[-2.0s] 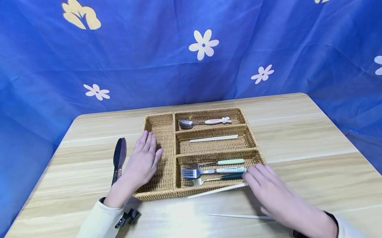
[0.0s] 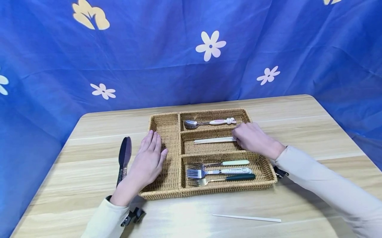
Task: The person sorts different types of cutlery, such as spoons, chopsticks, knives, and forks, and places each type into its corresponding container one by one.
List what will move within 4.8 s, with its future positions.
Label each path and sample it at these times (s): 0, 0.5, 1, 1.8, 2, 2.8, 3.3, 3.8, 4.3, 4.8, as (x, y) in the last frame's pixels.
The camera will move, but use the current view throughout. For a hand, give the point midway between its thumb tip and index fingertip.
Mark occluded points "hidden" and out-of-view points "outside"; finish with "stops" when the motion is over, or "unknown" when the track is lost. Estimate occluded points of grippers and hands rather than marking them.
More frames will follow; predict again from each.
right hand: (232, 140) (228, 141) (228, 141) (248, 148) (248, 151) (261, 175) (263, 199) (259, 219) stops

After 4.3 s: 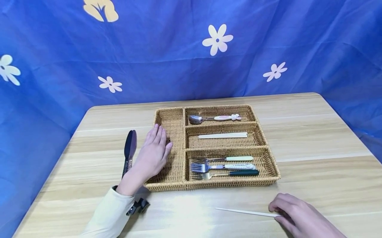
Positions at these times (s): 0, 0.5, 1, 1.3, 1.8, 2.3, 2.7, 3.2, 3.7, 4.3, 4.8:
white chopstick: (249, 212) (250, 210) (248, 199) (247, 195) (239, 162) (233, 147) (227, 138) (224, 137) stops
right hand: (260, 215) (262, 215) (263, 204) (270, 194) (265, 167) (256, 150) (250, 141) (241, 138) (237, 137) (230, 137) (230, 136)

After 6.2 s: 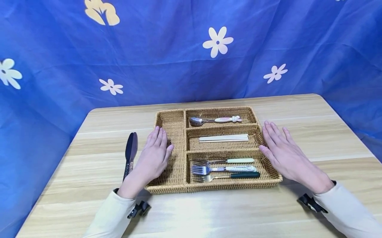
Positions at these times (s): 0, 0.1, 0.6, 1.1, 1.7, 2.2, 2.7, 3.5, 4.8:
black table knife: (128, 163) (128, 163) (128, 163) (128, 163) (128, 163) (121, 173) (121, 174) (137, 157) (175, 143)

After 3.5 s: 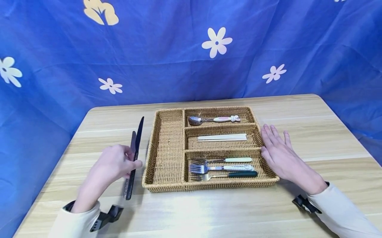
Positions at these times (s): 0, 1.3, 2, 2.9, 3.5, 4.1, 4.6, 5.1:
black table knife: (135, 156) (174, 142) (177, 147) (176, 152) stops
rose-gold table knife: (132, 151) (132, 151) (132, 151) (132, 151) (132, 151) (126, 155) (124, 148) (126, 155)
left hand: (126, 166) (166, 159) (167, 161) (154, 140) (116, 161) (118, 168) (123, 164) (118, 167)

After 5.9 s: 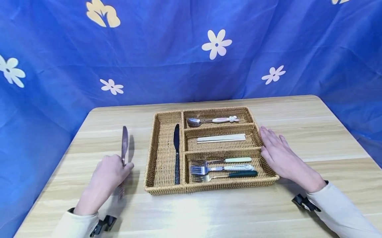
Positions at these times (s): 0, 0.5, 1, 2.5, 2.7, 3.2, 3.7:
rose-gold table knife: (123, 160) (147, 144) hidden (169, 149) stops
left hand: (118, 171) (141, 159) (158, 152) (158, 161) stops

